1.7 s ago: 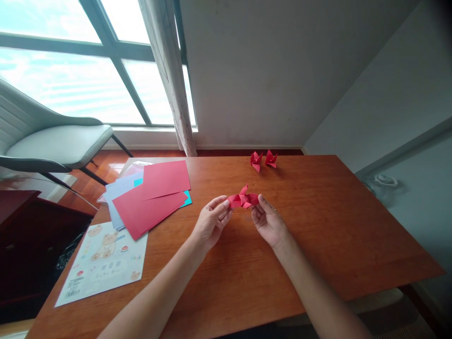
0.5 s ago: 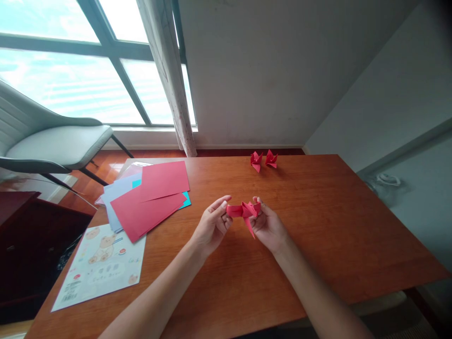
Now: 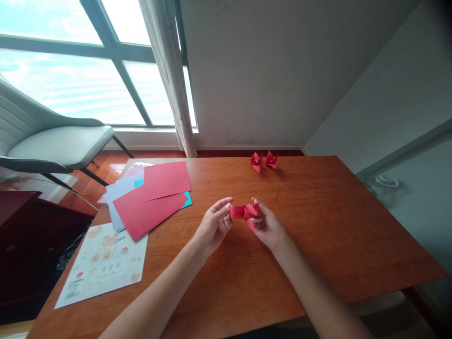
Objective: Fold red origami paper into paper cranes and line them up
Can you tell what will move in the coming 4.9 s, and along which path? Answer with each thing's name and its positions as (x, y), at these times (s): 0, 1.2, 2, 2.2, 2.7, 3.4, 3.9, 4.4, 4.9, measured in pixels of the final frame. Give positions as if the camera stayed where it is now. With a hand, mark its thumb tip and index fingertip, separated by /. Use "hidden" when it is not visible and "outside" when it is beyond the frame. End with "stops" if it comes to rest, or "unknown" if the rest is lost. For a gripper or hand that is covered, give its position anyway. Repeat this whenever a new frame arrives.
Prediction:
red paper crane: (248, 212) (262, 219) (256, 224) (256, 224) (256, 225) (290, 161) (285, 162) stops
left hand: (234, 206)/(231, 199) (236, 206)/(235, 203) (239, 220)/(245, 218) (239, 221)/(245, 218) (237, 218)/(243, 217) (234, 220)/(242, 220) stops
right hand: (254, 202)/(256, 200) (258, 199)/(259, 197) (272, 212)/(270, 208) (270, 222)/(266, 217) (262, 224)/(260, 220) (297, 158)/(296, 158) (291, 157)/(289, 158) stops

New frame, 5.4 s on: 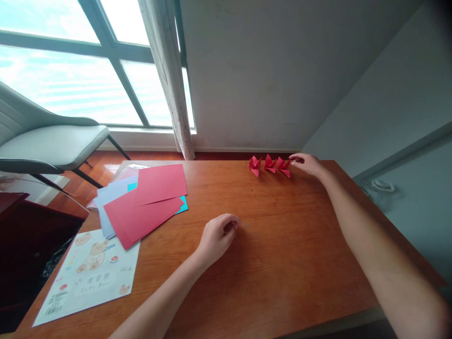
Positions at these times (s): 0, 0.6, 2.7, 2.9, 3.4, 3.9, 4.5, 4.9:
left hand: (232, 228)/(240, 228) (232, 228)/(241, 226) (195, 338)/(208, 310) (167, 228)/(171, 211) (145, 237)/(154, 228) (159, 203)/(168, 199) (162, 198)/(171, 193) (162, 197)/(168, 195)
right hand: (293, 162)/(290, 159) (233, 206)/(231, 207) (229, 218)/(224, 218) (228, 219)/(224, 218) stops

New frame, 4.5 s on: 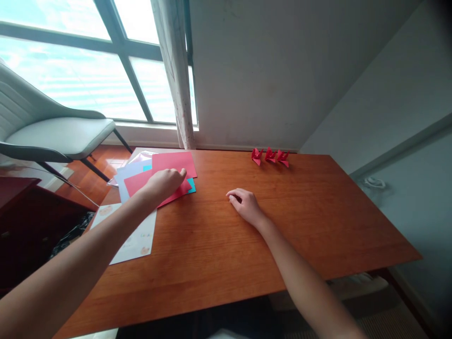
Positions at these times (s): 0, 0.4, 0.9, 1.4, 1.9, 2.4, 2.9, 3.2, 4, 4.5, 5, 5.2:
red origami paper sheet: (173, 166) (173, 166) (173, 166) (173, 166) (174, 165) (174, 165) (174, 163) (201, 178) (226, 195) stops
left hand: (173, 179)/(180, 177) (173, 178)/(178, 178) (169, 177)/(177, 175) (170, 177)/(178, 177) (170, 180)/(183, 171) (173, 178)/(182, 173) (172, 173)/(172, 177) (200, 178)/(199, 178) (213, 196)/(208, 200) (211, 203)/(203, 206) (211, 203)/(199, 206) (211, 201)/(201, 203)
right hand: (231, 197)/(226, 199) (231, 197)/(226, 200) (231, 197)/(226, 200) (231, 197)/(226, 199) (231, 197)/(227, 200) (232, 198)/(226, 200) (231, 198)/(226, 200) (238, 188)/(233, 185) (239, 190)/(239, 184) stops

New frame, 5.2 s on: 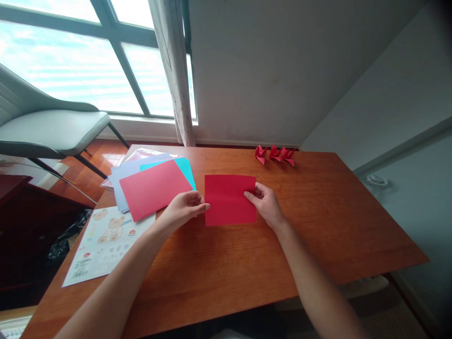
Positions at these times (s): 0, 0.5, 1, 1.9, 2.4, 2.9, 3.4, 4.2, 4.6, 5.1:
red origami paper sheet: (230, 200) (229, 201) (230, 204) (226, 199) (219, 193) (226, 193) (224, 196) (227, 200) stops
left hand: (214, 205)/(203, 206) (213, 204)/(206, 211) (215, 208)/(204, 217) (212, 202)/(213, 195) (208, 200)/(209, 191) (205, 193)/(212, 183) (215, 197)/(215, 195) (216, 197)/(217, 198) stops
right hand: (244, 193)/(243, 188) (245, 192)/(243, 189) (245, 192)/(243, 190) (246, 191)/(242, 195) (242, 208)/(242, 181) (241, 194)/(240, 193) (241, 194)/(242, 186) (245, 192)/(247, 196) stops

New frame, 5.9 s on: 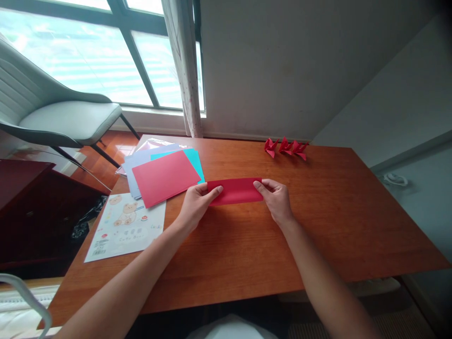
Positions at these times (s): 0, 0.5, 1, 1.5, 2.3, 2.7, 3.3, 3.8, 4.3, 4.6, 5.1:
red origami paper sheet: (235, 190) (236, 190) (235, 191) (235, 191) (234, 194) (234, 202) (235, 204) (235, 204) (235, 203) (238, 204) (240, 204)
left hand: (225, 186)/(225, 187) (225, 186)/(226, 187) (225, 187)/(226, 187) (224, 187)/(226, 187) (224, 189)/(222, 191) (220, 198)/(216, 202) (219, 200)/(224, 194) (229, 202)/(228, 204) (234, 216)/(228, 204) (232, 217)/(229, 203) (240, 218)/(231, 201)
right hand: (254, 183)/(256, 190) (254, 183)/(257, 190) (254, 184)/(255, 188) (253, 184)/(255, 187) (251, 188)/(258, 196) (249, 194)/(253, 198) (247, 197)/(249, 191) (236, 202)/(244, 198) (233, 219)/(243, 199) (248, 217)/(250, 201) (253, 216)/(253, 202)

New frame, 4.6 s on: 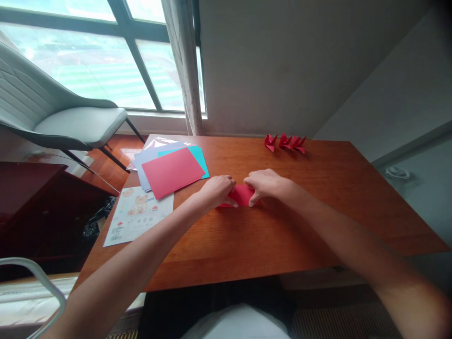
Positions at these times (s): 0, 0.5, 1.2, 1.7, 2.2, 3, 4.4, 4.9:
left hand: (235, 207)/(231, 194) (242, 208)/(233, 193) (220, 214)/(227, 194) (234, 210)/(229, 191) (234, 209)/(232, 188) (234, 211)/(228, 191) (212, 209)/(202, 201) (223, 192)/(221, 194)
right hand: (250, 207)/(252, 193) (255, 206)/(255, 193) (254, 207)/(256, 192) (250, 207)/(253, 194) (237, 207)/(241, 195) (260, 204)/(264, 201) (241, 198)/(243, 196) (243, 184)/(244, 188)

